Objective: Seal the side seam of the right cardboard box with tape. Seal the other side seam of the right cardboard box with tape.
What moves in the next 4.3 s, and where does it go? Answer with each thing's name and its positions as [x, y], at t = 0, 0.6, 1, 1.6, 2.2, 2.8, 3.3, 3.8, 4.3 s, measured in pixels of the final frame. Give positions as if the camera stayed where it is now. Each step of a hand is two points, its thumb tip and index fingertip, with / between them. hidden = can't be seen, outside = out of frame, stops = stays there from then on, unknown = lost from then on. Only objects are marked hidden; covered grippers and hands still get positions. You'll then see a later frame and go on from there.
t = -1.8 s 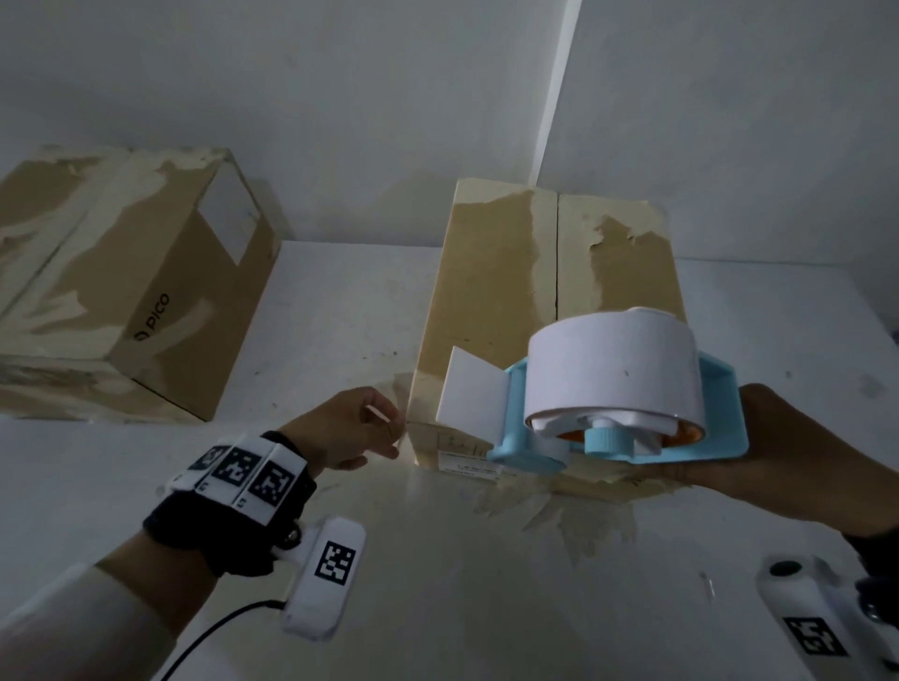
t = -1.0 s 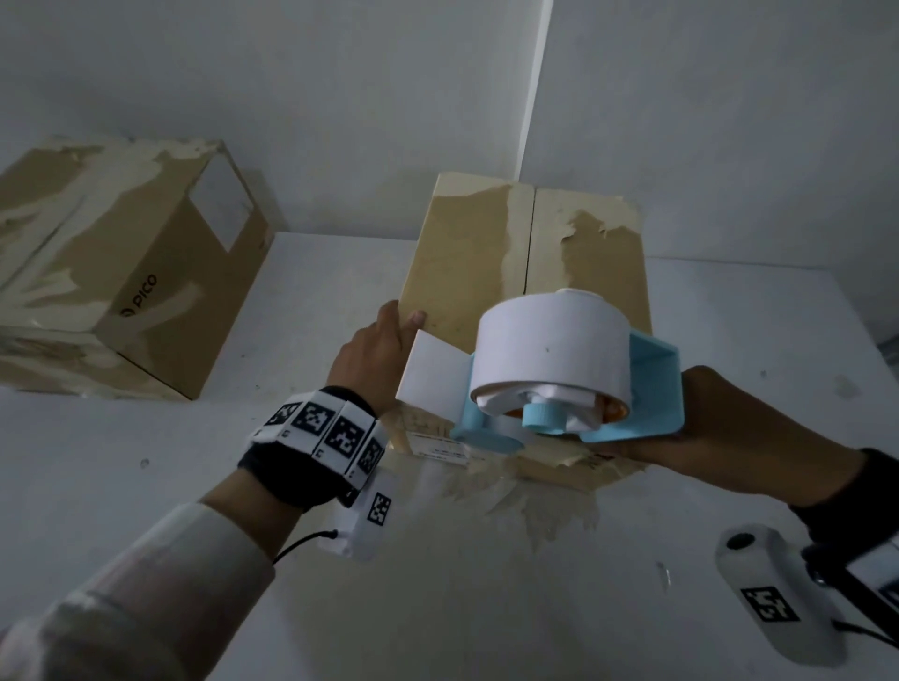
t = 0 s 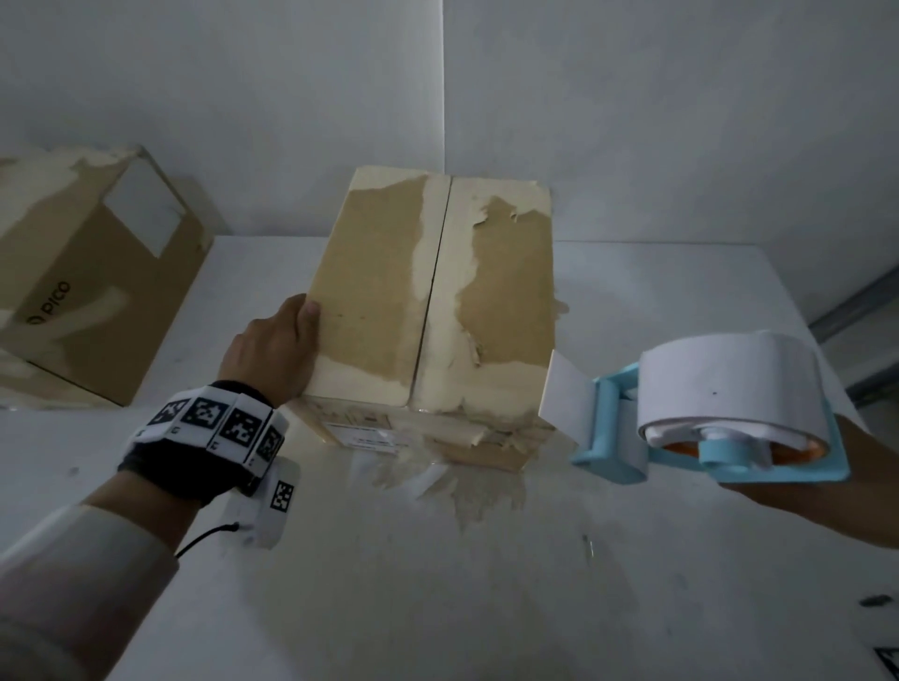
blue tape dispenser with tape roll: hidden hidden hidden [758, 442] [707, 430] [691, 409] [624, 431] [557, 418] [557, 418]

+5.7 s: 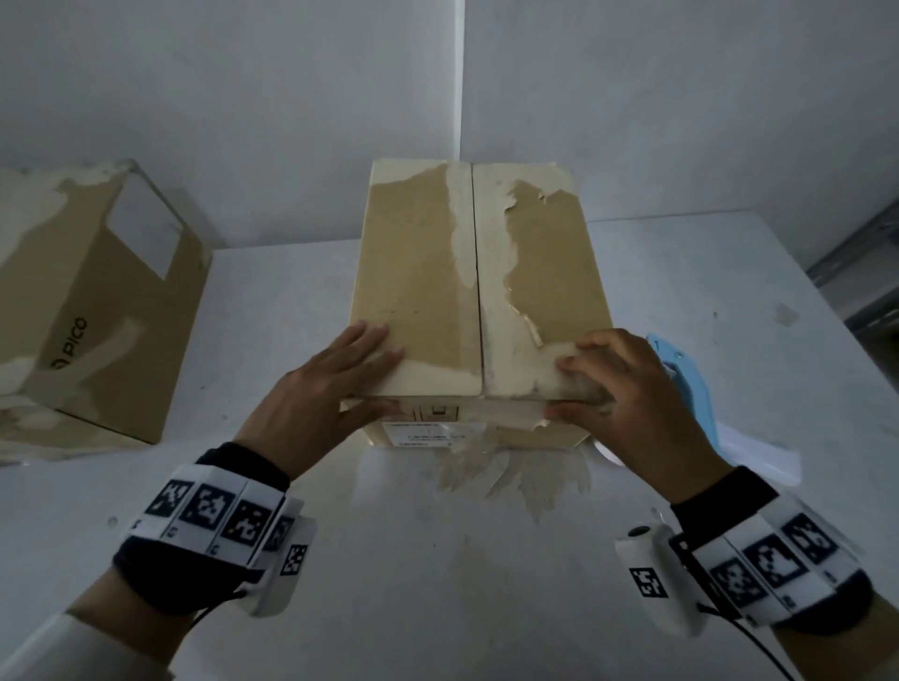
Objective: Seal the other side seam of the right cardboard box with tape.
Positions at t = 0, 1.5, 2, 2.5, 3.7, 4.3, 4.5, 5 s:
left hand: [400, 397]/[400, 351] [476, 403]/[468, 370] [477, 387]/[465, 372] [349, 432]/[372, 340] [384, 405]/[368, 359] [364, 426]/[365, 358] [382, 425]/[372, 352] [390, 307]/[362, 280]
right hand: [542, 412]/[560, 369] [616, 398]/[612, 363] [586, 396]/[595, 355] [586, 392]/[580, 341] [579, 394]/[575, 338] [574, 402]/[570, 341] [574, 368]/[570, 324] [556, 336]/[558, 314]

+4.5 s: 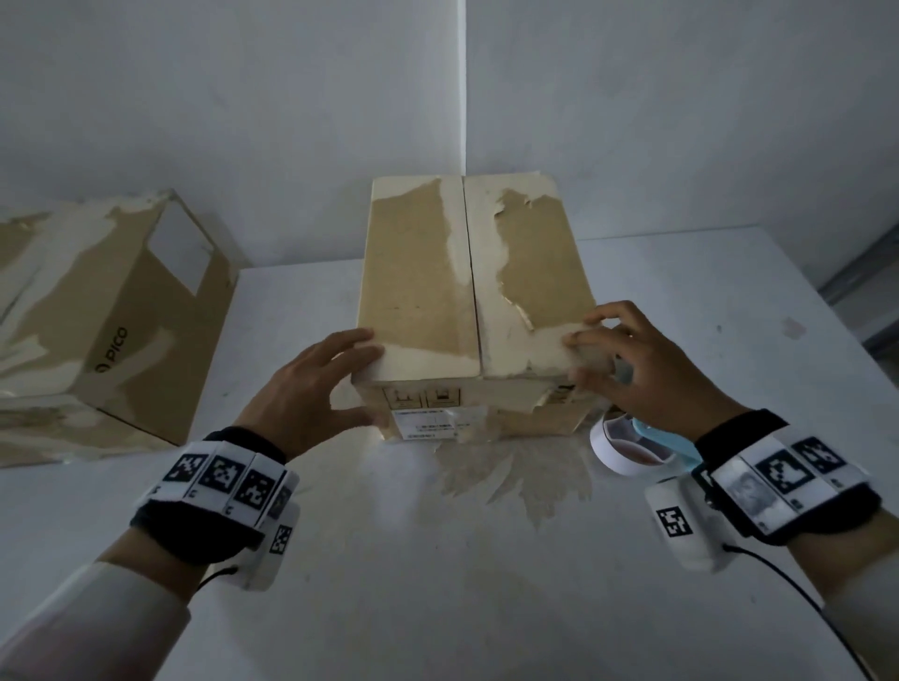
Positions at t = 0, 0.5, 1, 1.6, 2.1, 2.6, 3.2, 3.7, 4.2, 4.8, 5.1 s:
brown cardboard box with torn top: [475, 302] [469, 300] [443, 310] [432, 315] [441, 336] [441, 348] [463, 374] [462, 395] [483, 422] [500, 339] [500, 339]
blue tape dispenser with tape roll: [643, 441] [643, 441] [643, 441] [643, 441] [643, 441] [643, 441] [667, 422] [742, 344] [703, 157] [550, 23] [522, 1]
left hand: [386, 427]/[378, 359] [396, 317]/[371, 294] [475, 354]/[453, 310] [380, 350]/[372, 303] [381, 433]/[369, 355] [372, 334]/[311, 273] [419, 359]/[358, 282] [442, 394]/[371, 306] [407, 382]/[383, 335] [445, 147]/[482, 177] [450, 176]/[463, 170]
right hand: [564, 372]/[564, 333] [550, 343]/[555, 324] [516, 328]/[521, 318] [524, 269]/[576, 235] [549, 315]/[586, 273] [556, 309]/[585, 269] [700, 484]/[709, 400] [738, 412]/[797, 347] [685, 252]/[696, 248] [578, 155]/[586, 153] [571, 126]/[561, 140]

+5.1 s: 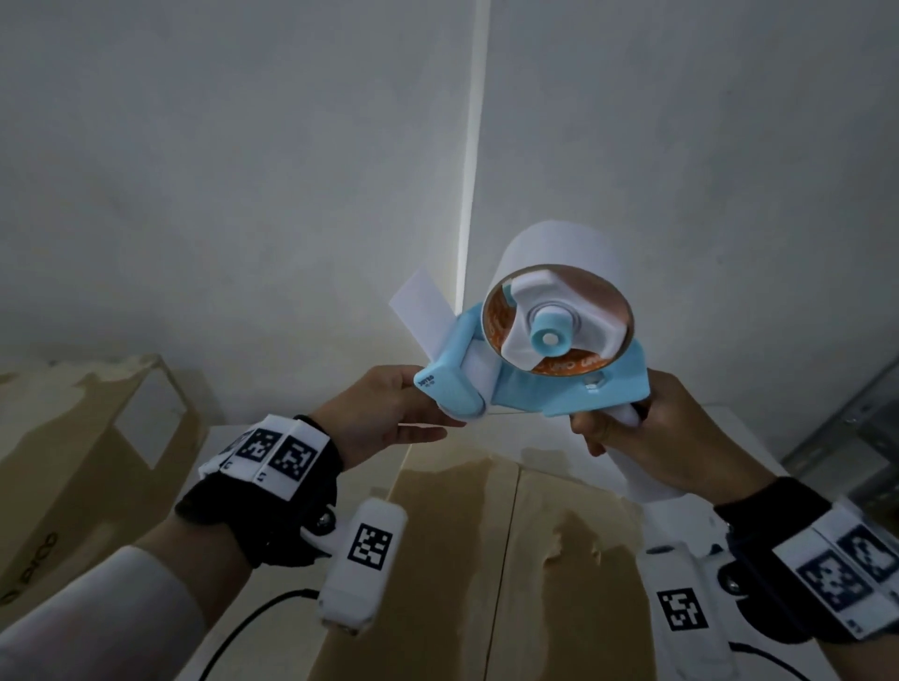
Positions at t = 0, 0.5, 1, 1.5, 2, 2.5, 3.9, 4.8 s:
blue tape dispenser with tape roll: [548, 334] [501, 364] [508, 373] [547, 396] [528, 406] [523, 401] [531, 413] [642, 448]
left hand: [453, 397]/[467, 395] [418, 415]/[425, 403] [422, 401]/[426, 390] [406, 407]/[403, 413] [401, 416]/[400, 420] [403, 433]/[405, 439] [445, 485]/[431, 444] [455, 483]/[434, 442]
right hand: [590, 424]/[571, 409] [558, 446]/[533, 400] [552, 455]/[539, 403] [578, 458]/[575, 439] [562, 459]/[556, 442] [554, 459]/[554, 440] [557, 464]/[556, 450] [664, 511]/[681, 503]

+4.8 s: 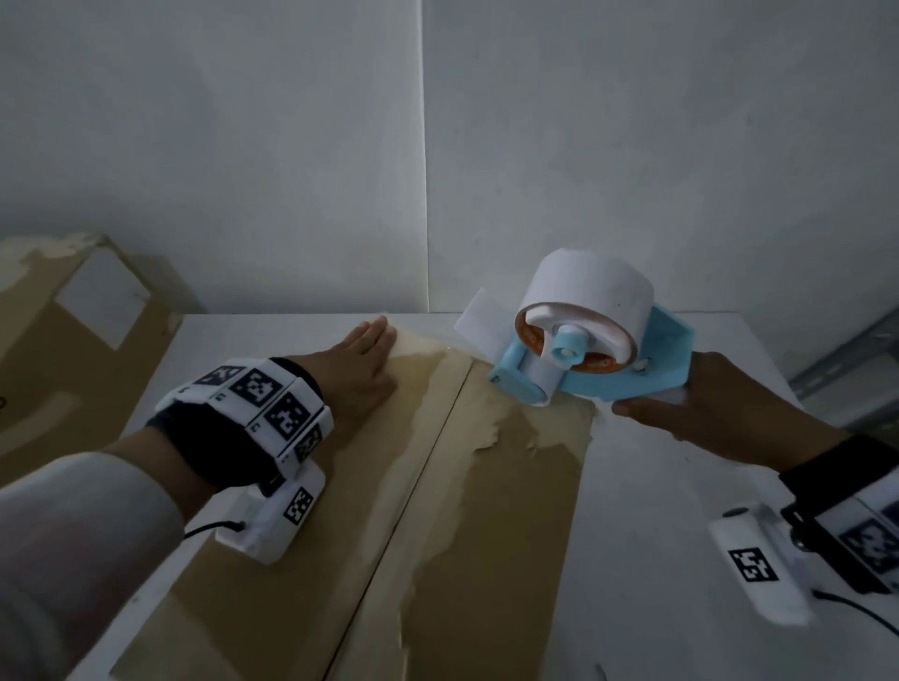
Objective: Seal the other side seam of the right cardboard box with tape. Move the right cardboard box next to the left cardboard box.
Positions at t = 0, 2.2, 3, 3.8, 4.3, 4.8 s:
blue tape dispenser with tape roll: [583, 334] [695, 523] [564, 475] stops
left hand: [396, 372]/[384, 333] [497, 549]/[486, 415] [456, 432]/[445, 350] [400, 383]/[406, 333] [386, 363]/[368, 331] [377, 361]/[341, 336]
right hand: [611, 408]/[624, 398] [726, 632]/[723, 568] [624, 463]/[634, 435] [450, 404]/[472, 368] [461, 401]/[495, 399] [470, 392]/[507, 405]

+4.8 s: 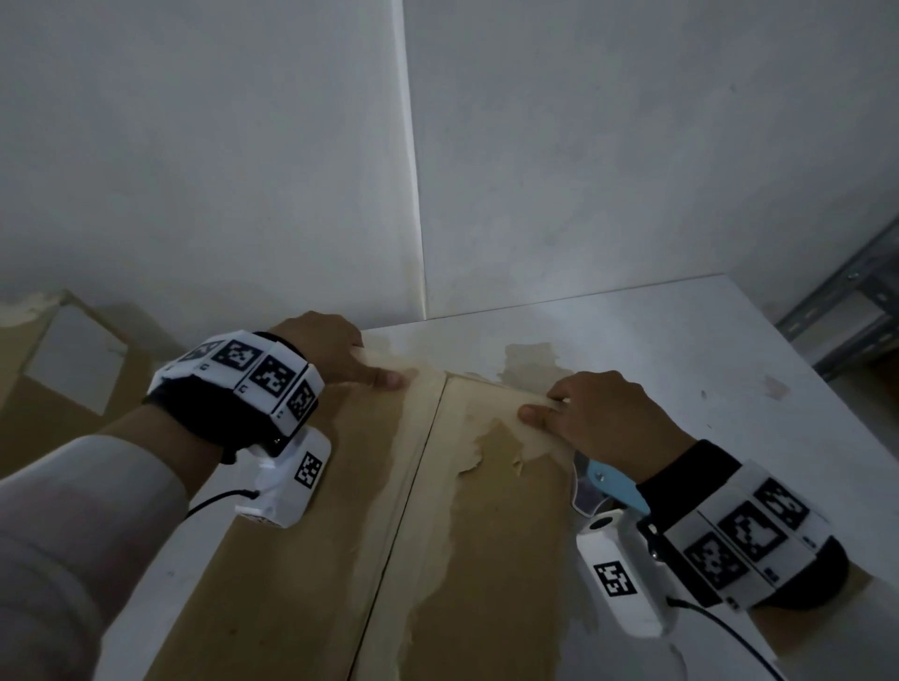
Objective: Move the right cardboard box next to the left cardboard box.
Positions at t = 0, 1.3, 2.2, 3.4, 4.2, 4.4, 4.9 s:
brown cardboard box with torn top: [393, 534] [393, 534] [402, 571] [358, 504] [245, 478] [227, 469] [161, 442]
left hand: [404, 384]/[355, 362] [379, 371]/[351, 329] outside/[343, 575] [216, 508]/[141, 451] [290, 631]/[213, 542] [282, 576]/[222, 518] [269, 478]/[194, 422]
right hand: [512, 401]/[545, 407] [523, 396]/[540, 398] [493, 462]/[537, 369] [502, 468]/[514, 423] [369, 384]/[415, 321] [318, 414]/[372, 344] [259, 367]/[284, 320]

